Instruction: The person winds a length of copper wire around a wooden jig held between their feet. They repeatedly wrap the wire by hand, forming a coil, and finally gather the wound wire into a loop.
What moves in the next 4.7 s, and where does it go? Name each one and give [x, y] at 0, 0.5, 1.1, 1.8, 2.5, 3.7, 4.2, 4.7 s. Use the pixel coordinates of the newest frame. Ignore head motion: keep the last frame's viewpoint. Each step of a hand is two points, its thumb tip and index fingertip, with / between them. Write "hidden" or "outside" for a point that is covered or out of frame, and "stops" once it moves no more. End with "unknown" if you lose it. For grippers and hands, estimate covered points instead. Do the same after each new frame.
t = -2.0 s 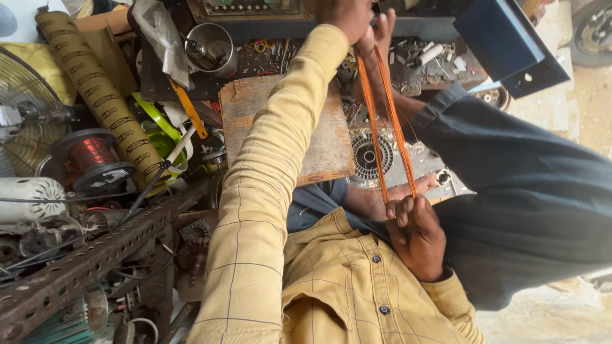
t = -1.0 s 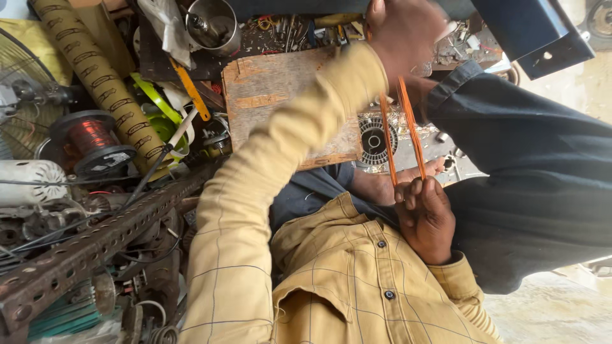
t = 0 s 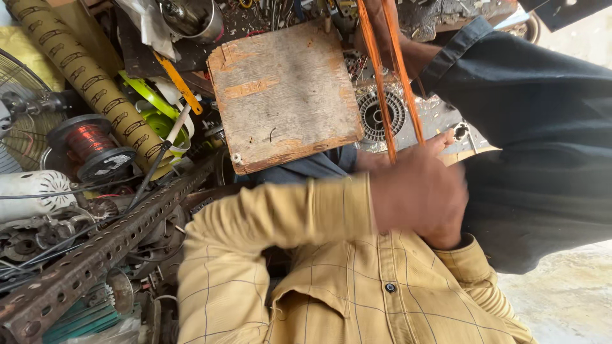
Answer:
copper wire coil: [405, 86] [415, 74] [399, 23] [306, 77] [324, 206] [368, 131] [356, 117] [343, 113]
left hand: [429, 202]/[425, 193] [339, 94]/[328, 74] [283, 151]/[277, 142] [278, 155]/[271, 146] [300, 195]/[272, 144] [364, 121]/[379, 101] [340, 133]/[354, 116] [324, 139]/[332, 118]
right hand: [444, 163]/[423, 175] [453, 154]/[433, 164] [462, 39]/[445, 67] [336, 120]/[340, 119] [361, 185]/[355, 183] [387, 130]/[375, 148] [367, 150]/[365, 161] [379, 78]/[380, 61]

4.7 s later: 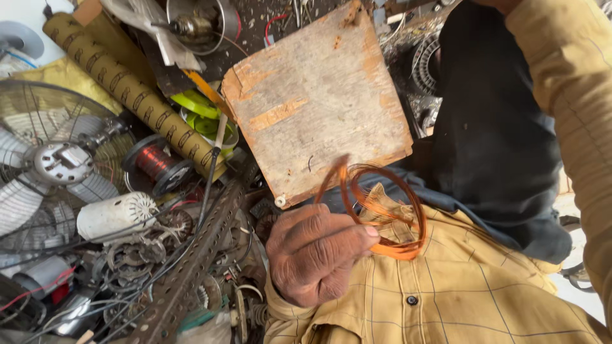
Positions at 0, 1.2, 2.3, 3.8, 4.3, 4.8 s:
copper wire coil: [382, 210] [394, 222] [418, 226] [383, 182] [375, 184] [400, 181]
thin white tie string: hidden [452, 51] hidden [454, 116] [453, 124] [446, 158]
left hand: [361, 242]/[367, 230] [377, 242]/[386, 233] [399, 251]/[421, 242] [404, 264]/[374, 219] [415, 256]/[415, 252] [381, 191]/[372, 188]
right hand: [435, 85]/[437, 57] [466, 63]/[469, 50] [469, 155]/[463, 159] [431, 200]/[415, 206] [418, 211]/[397, 207] [421, 233]/[406, 208]

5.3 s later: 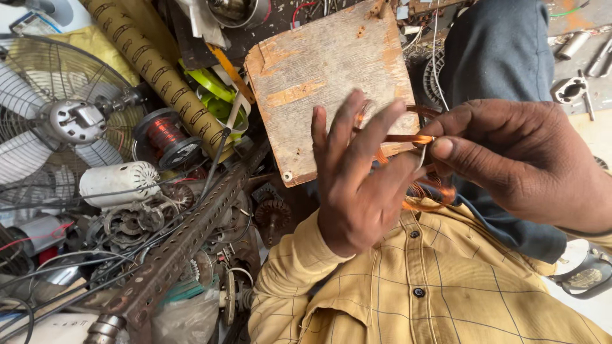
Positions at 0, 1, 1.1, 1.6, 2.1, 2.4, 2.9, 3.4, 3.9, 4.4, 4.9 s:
copper wire coil: [413, 148] [417, 131] [412, 124] [433, 164] [417, 122] [422, 126] [417, 128] [429, 128] [429, 131] [432, 124] [422, 131]
thin white tie string: [439, 91] [467, 94] [453, 90] [472, 97] [477, 92] [462, 96] [488, 100] [463, 91] [461, 90] [459, 91] [464, 97]
left hand: [421, 164]/[412, 158] [429, 166]/[446, 148] [439, 170]/[450, 145] [422, 162]/[418, 118] [430, 157]/[424, 152] [442, 160]/[436, 143] [429, 162]/[426, 153] [440, 163]/[440, 143] [420, 169]/[414, 143] [432, 165]/[422, 152] [424, 159]/[421, 153]
right hand: [445, 151]/[428, 147] [465, 164]/[442, 162] [468, 168]/[445, 154] [460, 170]/[448, 168] [458, 152]/[458, 148] [468, 155]/[459, 152] [455, 153]/[462, 149] [467, 157]/[457, 153] [456, 160]/[449, 157] [458, 156]/[453, 151] [467, 181]/[443, 178]

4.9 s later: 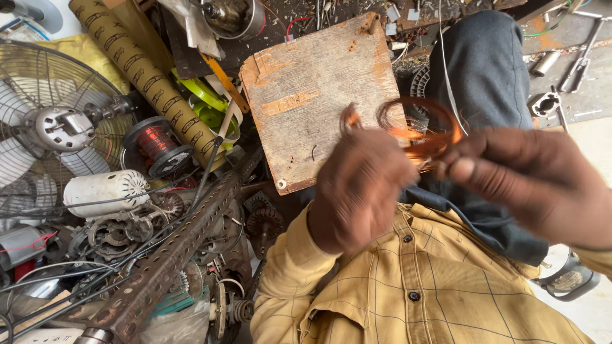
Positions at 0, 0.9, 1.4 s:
copper wire coil: [416, 136] [428, 123] [419, 123]
thin white tie string: [453, 105] [465, 107] [468, 105]
left hand: [419, 161]/[416, 155] [424, 161]/[407, 120] [434, 156]/[414, 137]
right hand: [458, 183]/[435, 181] [445, 156]/[453, 147] [463, 152]/[477, 145]

